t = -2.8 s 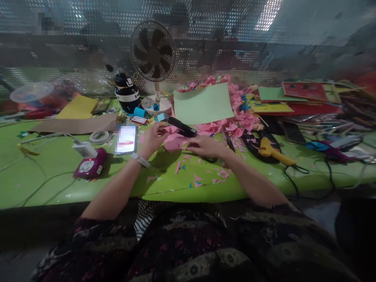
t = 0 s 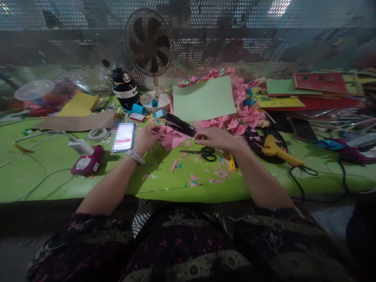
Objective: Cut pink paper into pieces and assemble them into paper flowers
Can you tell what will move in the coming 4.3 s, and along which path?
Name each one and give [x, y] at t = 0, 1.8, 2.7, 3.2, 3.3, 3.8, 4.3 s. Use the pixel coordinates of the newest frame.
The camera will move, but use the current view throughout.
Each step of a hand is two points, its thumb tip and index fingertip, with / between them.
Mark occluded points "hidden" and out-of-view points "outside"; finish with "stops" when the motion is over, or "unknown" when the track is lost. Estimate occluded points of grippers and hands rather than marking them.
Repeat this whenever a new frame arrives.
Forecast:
yellow hot glue gun: [277, 150] [277, 150] [274, 148] [293, 130] [299, 124] [186, 123] [182, 129]
small pink paper flower piece: [159, 131] [161, 128] [162, 130] [163, 128] [164, 129] [164, 128] [168, 128]
right hand: [195, 142]/[194, 143] [241, 110]/[241, 110] [275, 155]/[277, 152] unknown

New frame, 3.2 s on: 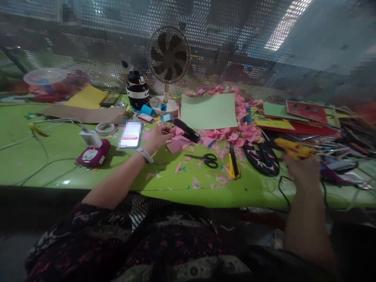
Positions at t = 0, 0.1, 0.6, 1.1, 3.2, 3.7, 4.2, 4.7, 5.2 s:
yellow hot glue gun: [289, 147] [295, 143] [210, 129] [201, 134] [200, 138] [200, 138] [200, 139] [238, 137] [260, 152]
small pink paper flower piece: [172, 131] [172, 131] [173, 131] [177, 132] [180, 131] [180, 131] [180, 132] [173, 130] [172, 130]
left hand: [177, 136]/[174, 134] [178, 135]/[174, 134] [179, 134]/[176, 133] [182, 135]/[179, 135] [183, 132]/[181, 136] [184, 133]/[181, 137] [183, 133]/[181, 137] [180, 132]/[177, 134] [176, 132]/[175, 134]

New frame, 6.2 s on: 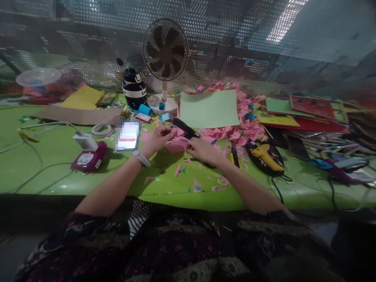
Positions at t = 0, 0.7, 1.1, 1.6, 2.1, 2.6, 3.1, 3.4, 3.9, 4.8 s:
small pink paper flower piece: [173, 132] [174, 135] [174, 131] [184, 139] [185, 141] [188, 143] [184, 140] [184, 139] [184, 139] [182, 135]
narrow pink paper strip: hidden [187, 144] [188, 138] [186, 136] [188, 136] [189, 137] [189, 135] [189, 133] [189, 133] [187, 128]
left hand: [177, 135]/[175, 134] [177, 137]/[175, 137] [175, 132]/[173, 133] [187, 142]/[185, 143] [188, 145]/[186, 146] [189, 147]/[186, 148] [187, 142]/[186, 143] [186, 142]/[185, 142] [187, 142]/[186, 143] [184, 137]/[185, 137]
right hand: [188, 149]/[187, 151] [187, 147]/[189, 146] [188, 140]/[190, 140] [187, 140]/[186, 140] [189, 133]/[190, 131] [189, 135]/[191, 143] [213, 137]/[219, 143] [216, 143]/[218, 146] [219, 143]/[223, 146] [189, 136]/[196, 147]

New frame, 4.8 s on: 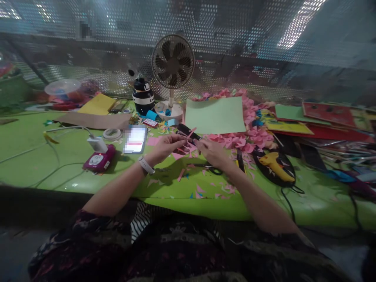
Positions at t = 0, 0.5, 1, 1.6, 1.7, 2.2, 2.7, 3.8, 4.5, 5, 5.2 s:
small pink paper flower piece: [186, 140] [187, 142] [188, 143] [184, 138] [185, 138] [185, 139] [186, 138] [188, 139] [187, 140] [185, 138] [181, 134]
narrow pink paper strip: [191, 133] [191, 134] [192, 139] [188, 131] [189, 131] [190, 134] [189, 135] [189, 138] [189, 139] [187, 137] [182, 133]
left hand: [188, 142]/[189, 142] [190, 144]/[189, 144] [190, 143]/[189, 144] [187, 136]/[182, 142] [188, 138]/[185, 140] [187, 138]/[186, 140] [187, 139]/[186, 140] [188, 140]/[187, 140] [188, 141]/[185, 143] [186, 137]/[181, 142] [182, 133]/[178, 139]
right hand: [193, 141]/[200, 153] [192, 142]/[200, 155] [191, 143]/[199, 156] [188, 146]/[186, 146] [189, 145]/[187, 146] [188, 147]/[187, 151] [189, 145]/[186, 146] [191, 144]/[188, 149] [190, 145]/[188, 151] [188, 146]/[187, 147] [189, 146]/[188, 147]

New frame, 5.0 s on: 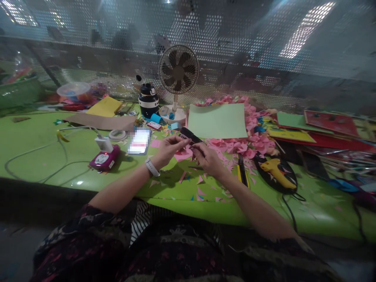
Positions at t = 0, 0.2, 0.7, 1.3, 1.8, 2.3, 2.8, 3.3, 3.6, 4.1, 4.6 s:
small pink paper flower piece: [189, 141] [185, 137] [184, 137] [186, 138] [187, 139] [184, 136] [184, 136] [189, 147] [191, 146] [194, 147] [191, 143]
narrow pink paper strip: [190, 140] [186, 136] [185, 135] [187, 136] [189, 138] [185, 135] [185, 135] [191, 144] [194, 143] [197, 144] [195, 137]
thin blue-handled needle tool: [198, 150] [196, 147] [196, 149] [198, 149] [199, 150] [199, 148] [205, 141] [201, 151] [207, 143] [208, 142] [201, 147]
left hand: [189, 141]/[184, 145] [186, 136]/[181, 142] [186, 136]/[182, 142] [187, 139]/[186, 140] [188, 140]/[186, 142] [187, 135]/[185, 141] [186, 136]/[183, 144] [193, 143]/[185, 156] [192, 145]/[191, 152] [196, 149]/[196, 151] [194, 144]/[192, 146]
right hand: [191, 149]/[189, 150] [192, 149]/[191, 150] [189, 151]/[191, 152] [191, 150]/[191, 149] [190, 150]/[192, 149] [193, 148]/[193, 148] [197, 146]/[200, 145] [190, 156]/[191, 157] [197, 145]/[197, 149] [199, 141]/[199, 146] [195, 145]/[198, 155]

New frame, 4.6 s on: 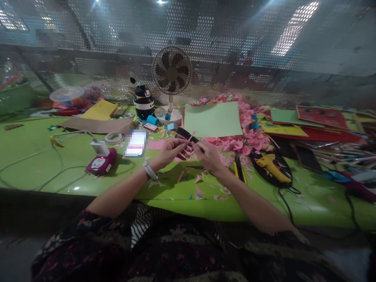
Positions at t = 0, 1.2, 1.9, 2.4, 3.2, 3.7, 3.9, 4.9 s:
right hand: [191, 144]/[195, 154] [193, 150]/[196, 158] [189, 148]/[186, 148] [188, 149]/[187, 151] [186, 151]/[184, 147] stops

